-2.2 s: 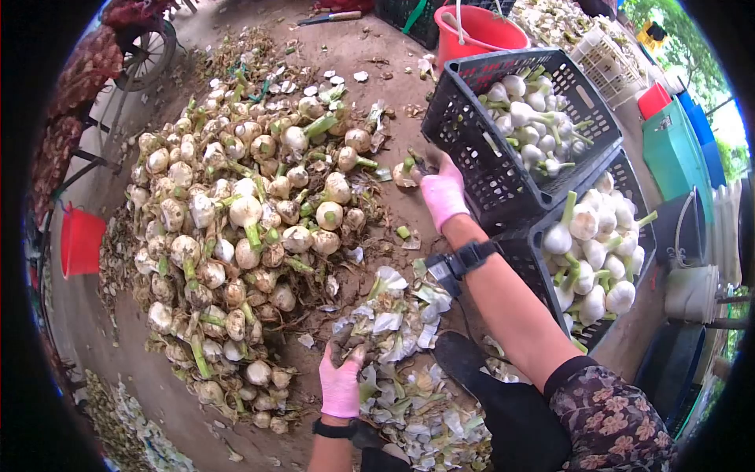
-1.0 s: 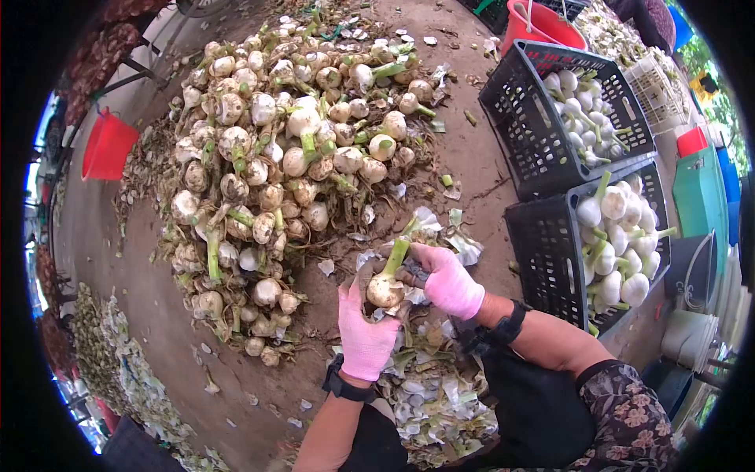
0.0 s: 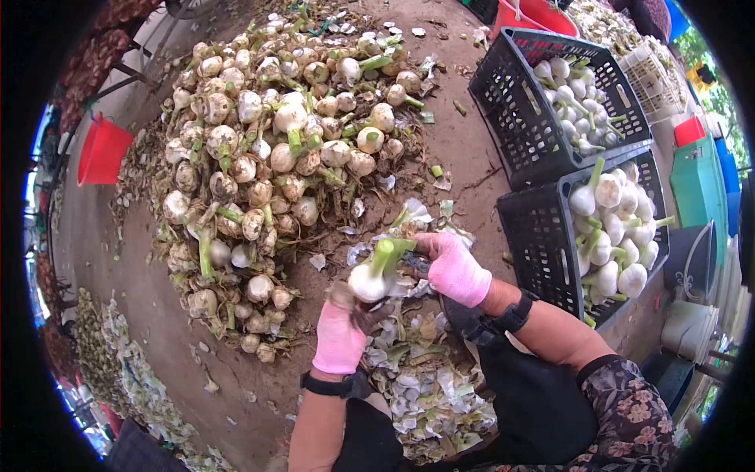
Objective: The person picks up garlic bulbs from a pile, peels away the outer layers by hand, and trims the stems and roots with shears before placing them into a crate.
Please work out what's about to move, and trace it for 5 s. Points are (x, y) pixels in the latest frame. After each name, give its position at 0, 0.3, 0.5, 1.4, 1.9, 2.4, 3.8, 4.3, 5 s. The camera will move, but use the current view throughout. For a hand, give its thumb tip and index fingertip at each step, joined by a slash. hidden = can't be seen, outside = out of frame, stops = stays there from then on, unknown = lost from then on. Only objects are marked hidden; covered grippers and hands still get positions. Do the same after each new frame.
garlic bulb with long green stem: (368, 282) (376, 294) (393, 295) (389, 301) (389, 308) (518, 122) hidden hidden hidden
garlic bulb with green stem: (260, 288) (260, 288) (260, 288) (260, 288) (260, 288) (259, 285) (368, 282) (364, 289) (391, 298)
small garlic bulb with short stem: (282, 299) (282, 299) (282, 299) (282, 299) (282, 299) (279, 293) (325, 232) stops
small dark cutting tool: (414, 264) (416, 261) (414, 243) (415, 287) (422, 274) hidden (399, 267) (402, 284) (408, 282)
left hand: (345, 283)/(366, 269) (387, 307)/(371, 277) (406, 317)/(393, 285) (371, 305)/(383, 281) (377, 317)/(381, 276) (290, 291)/(263, 274) (383, 303)/(353, 268) (339, 290)/(363, 275) (396, 318)/(383, 281)
right hand: (398, 268)/(386, 253) (399, 272)/(389, 257) (409, 243)/(399, 230) (412, 284)/(394, 274) (431, 267)/(402, 248) (527, 150)/(507, 135) (373, 269)/(376, 265) (384, 284)/(387, 272) (434, 241)/(422, 219)

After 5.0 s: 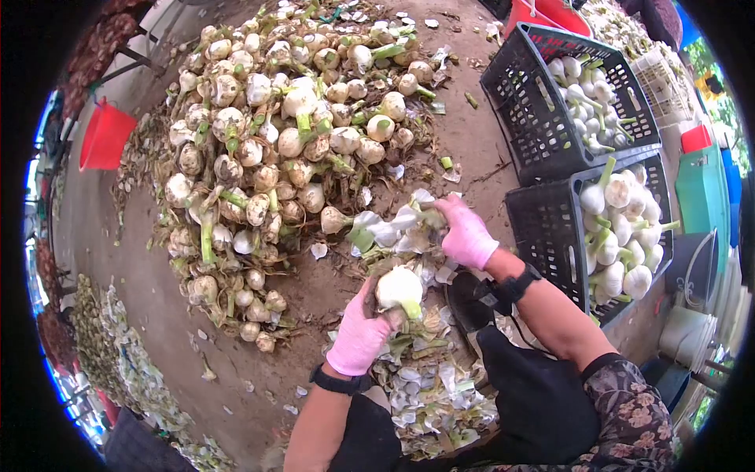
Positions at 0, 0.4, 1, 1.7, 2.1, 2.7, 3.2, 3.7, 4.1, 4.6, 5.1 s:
garlic bulb with green stem: (399, 289) (389, 280) (383, 289) (386, 289) (581, 75) hidden hidden hidden hidden hidden hidden
small garlic bulb with short stem: (333, 219) (333, 219) (333, 219) (333, 219) (333, 219) (376, 240) (380, 274) (388, 280) (379, 274) (396, 284) (390, 283)
small dark cutting tool: (418, 272) (422, 271) (417, 284) (422, 310) (416, 276) (407, 229) (404, 263) (418, 268) (421, 262) (440, 236) (421, 279)
left hand: (405, 310)/(391, 271) (401, 301)/(386, 263) (383, 293)/(384, 273) (402, 296)/(381, 266) (339, 255)/(327, 223) (390, 255)/(367, 226) (392, 289)/(366, 259) (386, 289)/(380, 262) (375, 274)/(383, 260) (410, 307)/(395, 265) (395, 296)/(387, 267)
right hand: (443, 232)/(431, 210) (421, 273)/(396, 258) (421, 281)/(398, 271) (420, 299)/(384, 268) (580, 116)/(561, 98) (389, 238)/(388, 215) (385, 271)/(384, 258) (402, 275)/(402, 258) (408, 276)/(403, 261) (445, 239)/(427, 218) (424, 281)/(401, 267)

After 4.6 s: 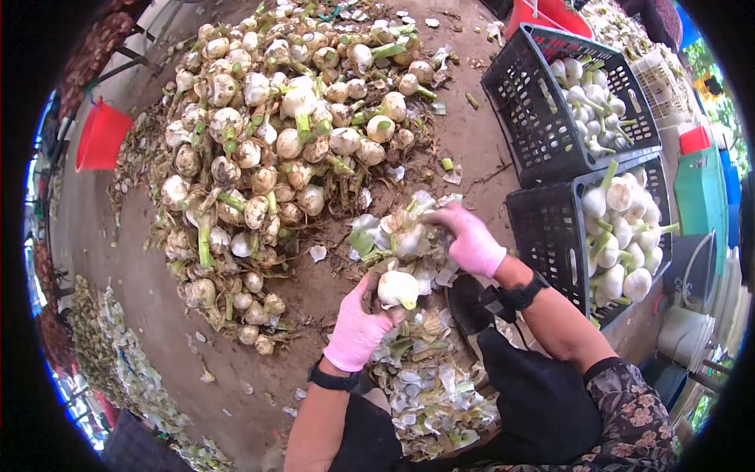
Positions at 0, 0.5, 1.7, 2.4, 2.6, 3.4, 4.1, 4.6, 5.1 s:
small garlic bulb with short stem: (398, 289) (392, 288) (598, 78) hidden hidden hidden hidden hidden hidden
garlic bulb with slender stem: hidden hidden hidden (392, 249) (394, 268) (379, 287) (400, 279) (397, 283) (389, 290)
small dark cutting tool: (441, 240) (424, 284) hidden (410, 272) (425, 255) (415, 279) (424, 279) (431, 279) (423, 285)
left hand: (412, 312)/(397, 270) (398, 302)/(388, 272) (342, 223)/(337, 184) (400, 240)/(395, 230) (414, 272)/(392, 239) (363, 287)/(376, 273) (406, 304)/(391, 265) (401, 301)/(388, 267) (388, 294)/(389, 269)
right hand: (446, 243)/(429, 221) (427, 286)/(404, 272) (588, 114)/(565, 91) (413, 257)/(398, 230) (404, 255)/(404, 247) (399, 282)/(397, 269) (429, 245)/(415, 226) (425, 276)/(400, 242) (427, 288)/(410, 270)

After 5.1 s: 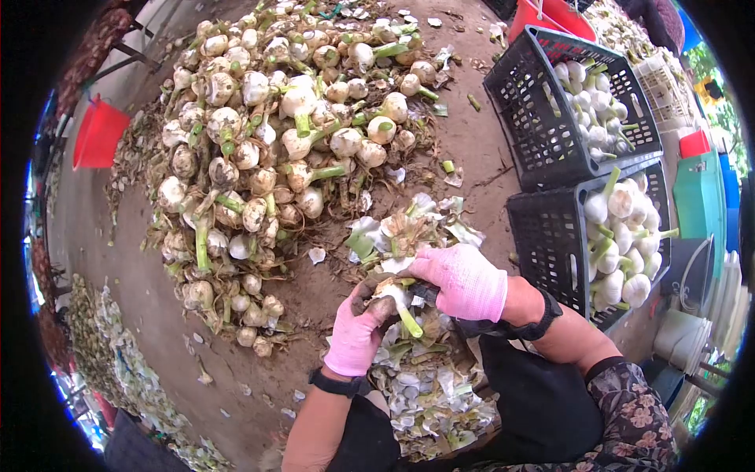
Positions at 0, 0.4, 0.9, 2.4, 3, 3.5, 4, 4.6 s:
garlic bulb with slender stem: (390, 296) (399, 315) (401, 303) (407, 314) (441, 226) hidden hidden hidden
garlic bulb with thick green stem: (297, 176) (297, 176) (297, 176) (297, 176) (297, 176) (300, 172) (355, 243) (385, 305)
small dark cutting tool: (425, 291) (422, 296) (442, 288) hidden hidden hidden hidden (415, 292)
left hand: (390, 300)/(390, 274) (389, 320)/(396, 287) (388, 311)/(391, 279) (415, 333)/(388, 272) (402, 286)/(400, 272) (304, 189)/(309, 165) (368, 254)/(348, 225) (398, 321)/(374, 286)
right hand: (429, 294)/(412, 276) (421, 296)/(413, 280) (426, 297)/(410, 264) (444, 280)/(428, 265) (446, 239)/(432, 211) (484, 157)/(465, 144) (413, 250)/(406, 229) (394, 296)/(389, 278)

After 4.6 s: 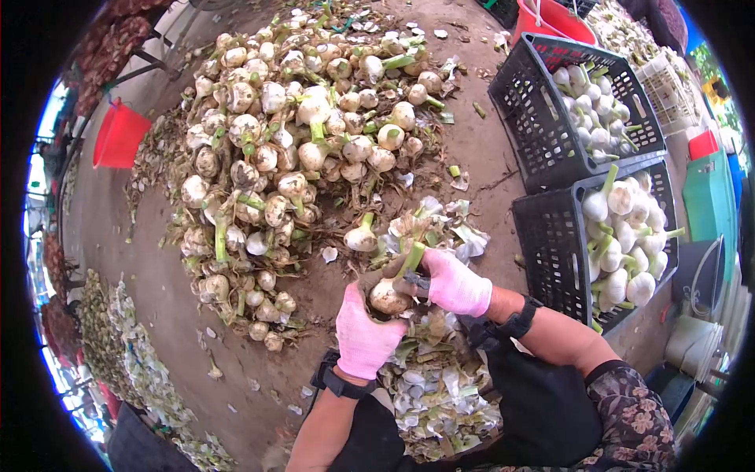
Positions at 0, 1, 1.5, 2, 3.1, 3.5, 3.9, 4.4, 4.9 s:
garlic bulb with thick green stem: (388, 295) (380, 291) (392, 296) (408, 296) (402, 288) (556, 172) hidden hidden hidden
round garlic bulb with short green stem: (360, 238) (360, 238) (360, 238) (360, 238) (360, 238) (360, 238) (386, 239) (399, 274) (397, 290)
small dark cutting tool: (416, 283) (424, 285) (412, 270) (442, 271) hidden hidden hidden (423, 264) (435, 279)
left hand: (400, 311)/(378, 276) (399, 306)/(379, 277) (404, 310)/(394, 284) (420, 328)/(403, 281) (411, 299)/(393, 269) (363, 257)/(337, 233) (399, 254)/(371, 226) (413, 294)/(388, 261) (395, 298)/(390, 268)
right hand: (396, 286)/(393, 270) (422, 284)/(403, 270) (421, 268)/(402, 254) (444, 259)/(422, 232) (431, 303)/(397, 266) (567, 206)/(541, 172) (546, 189)/(531, 165) (399, 263)/(396, 232) (437, 285)/(409, 249)

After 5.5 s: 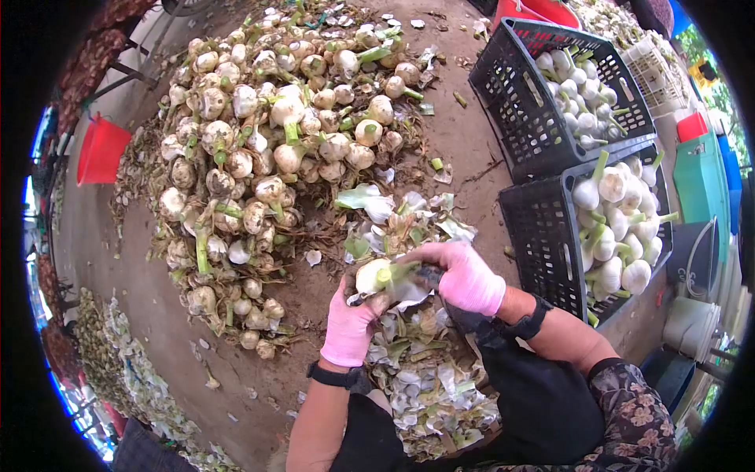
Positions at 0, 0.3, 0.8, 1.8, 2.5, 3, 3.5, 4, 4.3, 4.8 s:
round garlic bulb with short green stem: (376, 278) (403, 303) (385, 292) (388, 289) (399, 272) (289, 274) (229, 330) outside outside (672, 240)
small dark cutting tool: (427, 277) (427, 282) (426, 289) (408, 292) hidden hidden hidden hidden hidden hidden
left hand: (388, 294)/(371, 267) (411, 330)/(398, 278) (390, 317)/(389, 277) (399, 300)/(376, 271) (406, 282)/(379, 260) (289, 270)/(298, 259) (203, 322)/(221, 303) outside outside outside
right hand: (414, 279)/(402, 264) (446, 233)/(427, 213) (424, 285)/(407, 274) (395, 305)/(380, 273) (439, 219)/(432, 207) unknown

